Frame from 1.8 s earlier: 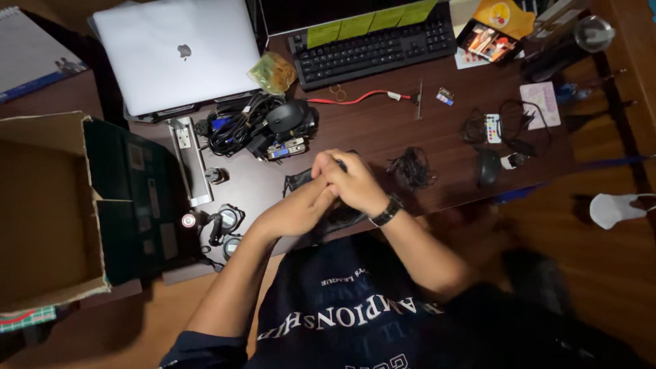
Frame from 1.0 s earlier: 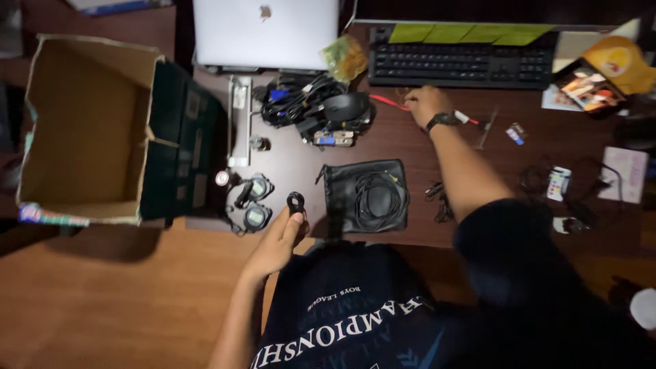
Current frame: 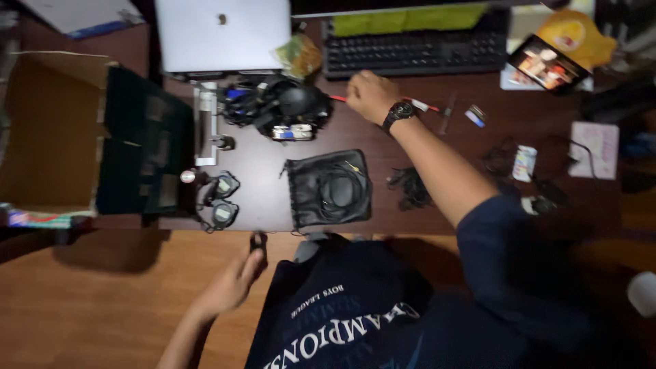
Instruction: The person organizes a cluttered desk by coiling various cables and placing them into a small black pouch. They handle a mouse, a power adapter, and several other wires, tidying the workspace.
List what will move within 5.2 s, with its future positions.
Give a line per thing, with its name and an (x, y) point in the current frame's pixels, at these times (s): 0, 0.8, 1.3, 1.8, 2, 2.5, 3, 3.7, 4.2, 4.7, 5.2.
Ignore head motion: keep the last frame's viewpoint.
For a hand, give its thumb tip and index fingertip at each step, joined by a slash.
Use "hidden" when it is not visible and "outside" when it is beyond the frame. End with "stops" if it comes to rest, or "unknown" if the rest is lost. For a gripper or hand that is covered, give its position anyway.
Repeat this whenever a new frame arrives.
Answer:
small coiled black cable: (258, 243) (432, 214) (427, 222) (391, 192) (370, 182) (351, 206) (337, 192) (357, 200) (373, 207) (369, 195) (365, 186)
yellow rubber band: hidden (450, 247) (447, 250) (406, 237) (389, 232) (343, 217) (335, 214) (353, 202) (366, 195) (385, 198) hidden
left hand: (259, 255)/(263, 264) (428, 228)/(429, 239) (423, 238)/(424, 248) (391, 208)/(402, 211) (370, 199)/(385, 199) (344, 223)/(340, 233) (338, 221)/(338, 224) (348, 197)/(348, 187) (356, 213)/(362, 198) (357, 204)/(368, 214) (359, 208)/(358, 199)
right hand: (354, 95)/(356, 95) (474, 259)/(465, 262) (463, 266)/(458, 277) (406, 220)/(404, 184) (380, 229)/(385, 163) (346, 256)/(322, 196) (324, 248)/(309, 214) (365, 188)/(360, 166) (371, 170)/(353, 173) (384, 214)/(365, 180) (350, 220)/(352, 209)

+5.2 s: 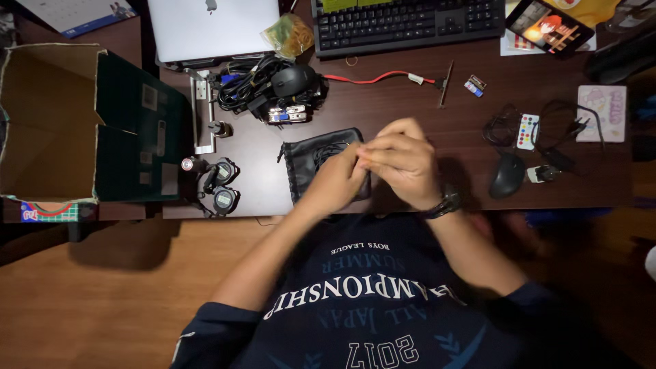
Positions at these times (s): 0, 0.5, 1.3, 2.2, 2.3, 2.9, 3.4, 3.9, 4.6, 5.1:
small coiled black cable: (373, 131) (369, 124) (358, 146) (320, 141) (320, 141) (384, 141) (482, 159) (501, 163) (428, 141) (323, 153)
yellow rubber band: hidden hidden (368, 147) (321, 141) (322, 142) (384, 140) hidden hidden hidden (323, 154)
left hand: (369, 159)/(368, 153) (353, 135)/(355, 116) (361, 156)/(348, 114) (329, 150)/(298, 108) (330, 151)/(299, 108) (391, 151)/(388, 111) (488, 171)/(508, 139) (489, 164)/(500, 160) (424, 166)/(426, 137) (309, 149)/(320, 128)
right hand: (360, 165)/(360, 153) (383, 128)/(377, 116) (384, 146)/(377, 139) (347, 155)/(343, 124) (346, 154)/(342, 124) (405, 152)/(404, 138) (504, 180)/(499, 168) (511, 180)/(505, 174) (423, 152)/(419, 153) (387, 133)/(377, 141)

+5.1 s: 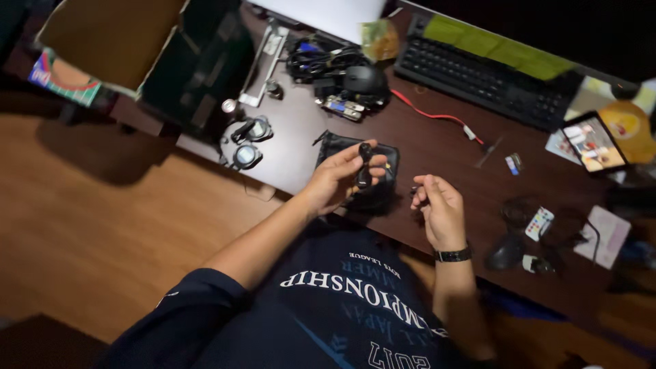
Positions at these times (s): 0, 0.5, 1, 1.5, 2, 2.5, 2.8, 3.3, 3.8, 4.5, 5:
small coiled black cable: (365, 166) (296, 139) (333, 95) stops
yellow rubber band: (365, 167) (348, 128) (334, 95) stops
black wired mouse: (505, 252) (505, 252) (505, 252) (505, 252) (505, 252) (505, 252) (505, 252) (505, 252) (508, 240) (475, 257) (480, 264)
left hand: (359, 158)/(373, 143) (285, 123)/(303, 133) (291, 103)/(300, 105) (309, 114)/(306, 108) (315, 117)/(311, 110) (323, 110)/(327, 113) (311, 110)/(311, 104) (317, 123)/(317, 115) (306, 130)/(308, 127) stops
right hand: (430, 178)/(416, 180) (434, 176)/(424, 175) (466, 194)/(457, 191) (473, 193)/(464, 190) (534, 226)/(528, 222) (558, 264)/(553, 260) (582, 278)/(576, 274) (558, 268)/(558, 267) (480, 235)/(492, 230) (487, 246)/(519, 245) (507, 256)/(520, 237)

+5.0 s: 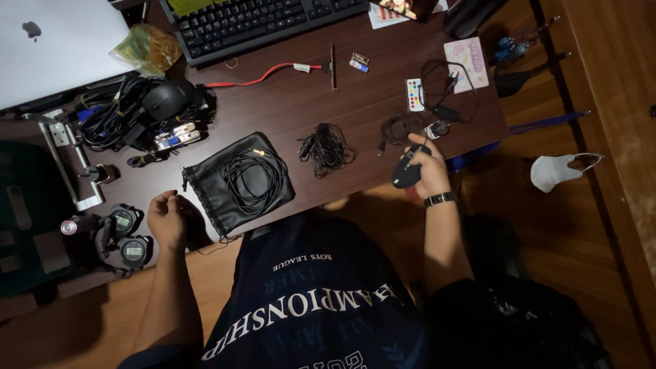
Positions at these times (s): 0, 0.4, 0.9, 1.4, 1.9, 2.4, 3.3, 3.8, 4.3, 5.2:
black wired mouse: (409, 168) (451, 166) (425, 220) (387, 249) (334, 231) (351, 231) (337, 220) (342, 226) (345, 230) (328, 225)
left hand: (172, 195)/(174, 192) (165, 185)/(164, 180) (339, 225)/(334, 167) (295, 242)/(302, 233) (248, 251)/(265, 206) (285, 229)/(303, 192) (284, 215)/(282, 197) (302, 241)/(307, 205) (306, 231)/(321, 216) (303, 247)/(298, 238)
right hand: (412, 159)/(410, 135) (453, 149)/(452, 132) (429, 232)/(424, 212) (402, 238)/(387, 245) (340, 227)/(337, 243) (342, 219)/(334, 191) (337, 217)/(327, 202) (332, 218)/(332, 214) (325, 223)/(335, 215) (320, 216)/(318, 215)

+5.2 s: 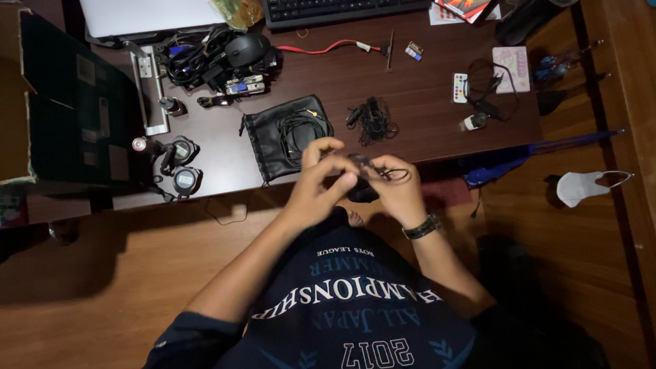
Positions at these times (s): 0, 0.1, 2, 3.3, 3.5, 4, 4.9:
black wired mouse: (363, 191) (357, 188) (514, 108) hidden hidden (528, 151) (427, 178)
left hand: (355, 180)/(350, 174) (345, 183)/(342, 179) (137, 253)/(134, 257) (187, 253)/(191, 254) (202, 257)/(206, 255) (240, 193)/(248, 198) (313, 162)/(340, 170)
right hand: (364, 171)/(362, 170) (359, 178)/(359, 176) (462, 96)/(465, 79) (386, 180)/(392, 179) (356, 225)/(361, 223) (421, 158)/(425, 158) (451, 144)/(455, 144)

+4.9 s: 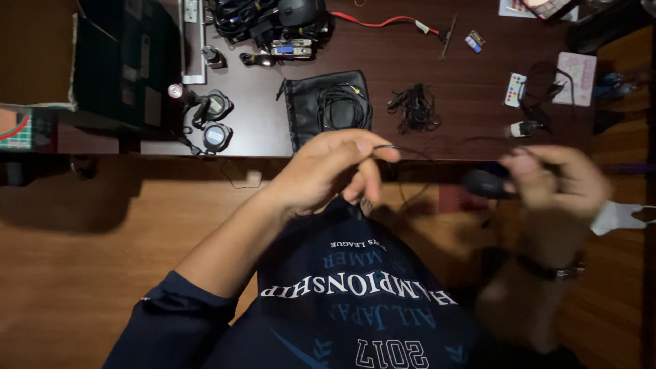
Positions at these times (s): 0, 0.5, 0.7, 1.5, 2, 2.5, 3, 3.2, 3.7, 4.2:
black wired mouse: (488, 184) (457, 189) (475, 175) (462, 172) (457, 171) (494, 187) (516, 229) (490, 237) (423, 212) (414, 178)
left hand: (367, 144)/(392, 157) (448, 152)/(472, 173) (461, 154)/(470, 154) (466, 156)/(462, 154) (344, 150)/(347, 155) (305, 174)/(304, 177) (308, 182)/(309, 179) (339, 198)/(346, 193) (436, 174)/(431, 174) (389, 27)/(400, 55)
right hand: (521, 152)/(522, 152) (496, 178)/(503, 170) (520, 175)/(524, 170) (518, 167)/(512, 167) (483, 134)/(478, 128) (608, 152)/(589, 134) (605, 202)/(596, 182) (538, 204)/(524, 191) (457, 175)/(445, 183) (476, 120)/(450, 120)

